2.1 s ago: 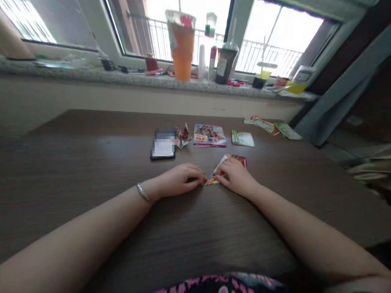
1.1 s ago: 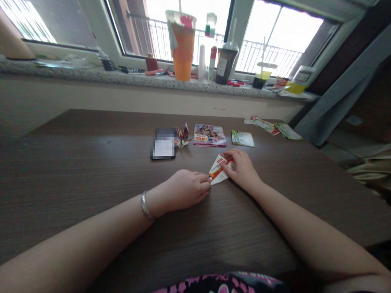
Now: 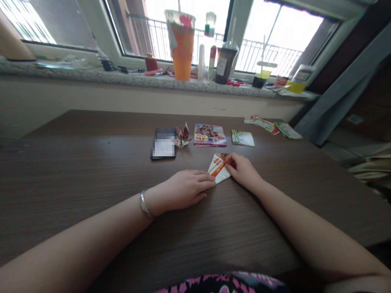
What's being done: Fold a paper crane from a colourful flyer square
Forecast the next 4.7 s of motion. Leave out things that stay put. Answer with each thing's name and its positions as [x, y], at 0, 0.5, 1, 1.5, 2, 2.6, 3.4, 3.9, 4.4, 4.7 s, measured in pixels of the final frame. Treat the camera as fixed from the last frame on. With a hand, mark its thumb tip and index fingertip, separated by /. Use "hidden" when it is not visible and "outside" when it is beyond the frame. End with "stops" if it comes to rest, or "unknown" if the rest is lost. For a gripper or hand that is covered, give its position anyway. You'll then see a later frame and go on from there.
right hand: [228, 165]/[226, 164] [226, 163]/[225, 163] [224, 169]/[222, 169] [219, 176]/[219, 174] [218, 180]/[216, 167] [227, 176]/[218, 158] [233, 169]/[227, 151] [235, 165]/[229, 151] [236, 164]/[230, 152] [241, 163]/[233, 152]

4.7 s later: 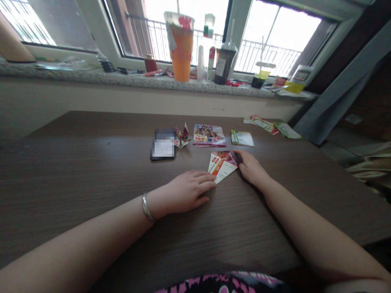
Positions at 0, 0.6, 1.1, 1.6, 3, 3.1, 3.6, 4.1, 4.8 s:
colourful flyer square, partly folded: [222, 166] [220, 166] [214, 161] [215, 161] [220, 159] [220, 159] [220, 159] [221, 159] [211, 169]
left hand: [208, 200]/[218, 187] [209, 197]/[214, 189] [210, 190]/[213, 182] [211, 188]/[215, 181] [207, 188]/[215, 177] [206, 188]/[213, 178] [205, 188]/[208, 184] [202, 185]/[204, 188] [204, 182]/[208, 175]
right hand: [240, 162]/[233, 152] [239, 161]/[231, 150] [218, 173]/[212, 164] [219, 173]/[215, 170] [221, 173]/[214, 168] [221, 173]/[214, 168] [223, 173]/[215, 168] [223, 173]/[216, 169] [223, 180]/[209, 179]

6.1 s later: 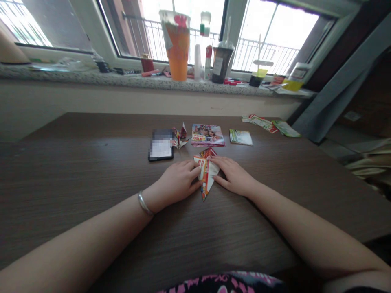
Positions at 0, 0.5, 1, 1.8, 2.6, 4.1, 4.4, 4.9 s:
colourful flyer square, partly folded: [206, 171] [206, 171] [207, 170] [208, 174] [204, 176] [204, 168] [204, 159] [203, 161]
left hand: [204, 182]/[203, 174] [206, 181]/[205, 168] [205, 180]/[205, 170] [202, 178]/[204, 168] [195, 162]/[198, 151] [181, 169]/[184, 172] [186, 167]/[182, 170] [191, 164]/[187, 160]
right hand: [213, 178]/[208, 160] [213, 177]/[210, 154] [223, 163]/[217, 164] [220, 175]/[212, 173] [216, 178]/[207, 173] [223, 172]/[219, 174] [224, 168]/[223, 172] [217, 165]/[213, 156]

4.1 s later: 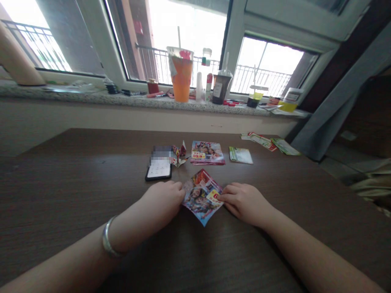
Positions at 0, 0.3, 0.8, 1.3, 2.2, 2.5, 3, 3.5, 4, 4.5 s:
colourful flyer square, partly folded: [203, 196] [203, 186] [203, 187] [202, 186] [205, 184] [207, 182] [205, 195] [206, 193] [203, 191] [201, 192]
left hand: [179, 197]/[181, 200] [184, 195]/[180, 198] [190, 191]/[185, 186] [184, 188]/[183, 188] [188, 185]/[191, 184] [190, 190]/[196, 192] [189, 208]/[197, 208] [196, 229]/[206, 208] [204, 229]/[197, 220] [198, 205]/[192, 210]
right hand: [224, 202]/[219, 202] [225, 197]/[224, 200] [218, 192]/[213, 181] [219, 192]/[214, 184] [225, 191]/[218, 183] [226, 191]/[222, 193] [221, 205]/[220, 205] [218, 207]/[216, 209] [214, 208]/[214, 210] [216, 210]/[214, 212]

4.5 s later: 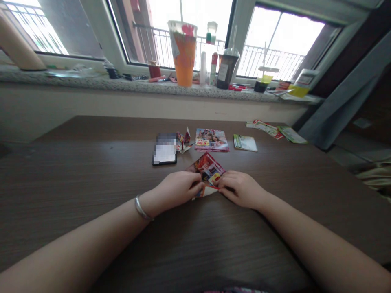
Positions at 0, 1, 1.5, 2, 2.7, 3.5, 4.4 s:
left hand: [204, 185]/[198, 189] [199, 179]/[195, 183] [200, 179]/[200, 180] [201, 188]/[203, 181] [203, 188]/[205, 179] [204, 189]/[205, 177] [206, 193]/[209, 178]
right hand: [221, 190]/[219, 191] [218, 187]/[210, 185] [220, 182]/[213, 179] [221, 181]/[214, 178] [221, 182]/[219, 181] [219, 180]/[216, 180] [221, 179]/[219, 180]

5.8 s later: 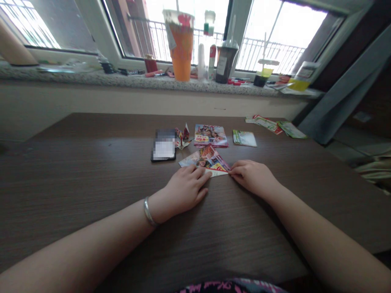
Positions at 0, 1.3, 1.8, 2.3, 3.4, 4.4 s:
left hand: [209, 190]/[213, 175] [210, 189]/[213, 175] [209, 188]/[214, 176] [206, 189]/[207, 181] [188, 188]/[196, 188] [212, 202]/[219, 189]
right hand: [232, 175]/[230, 176] [221, 178]/[217, 179] [219, 177]/[217, 179] [220, 178]/[218, 179] [223, 179]/[220, 181] [218, 177]/[223, 159]

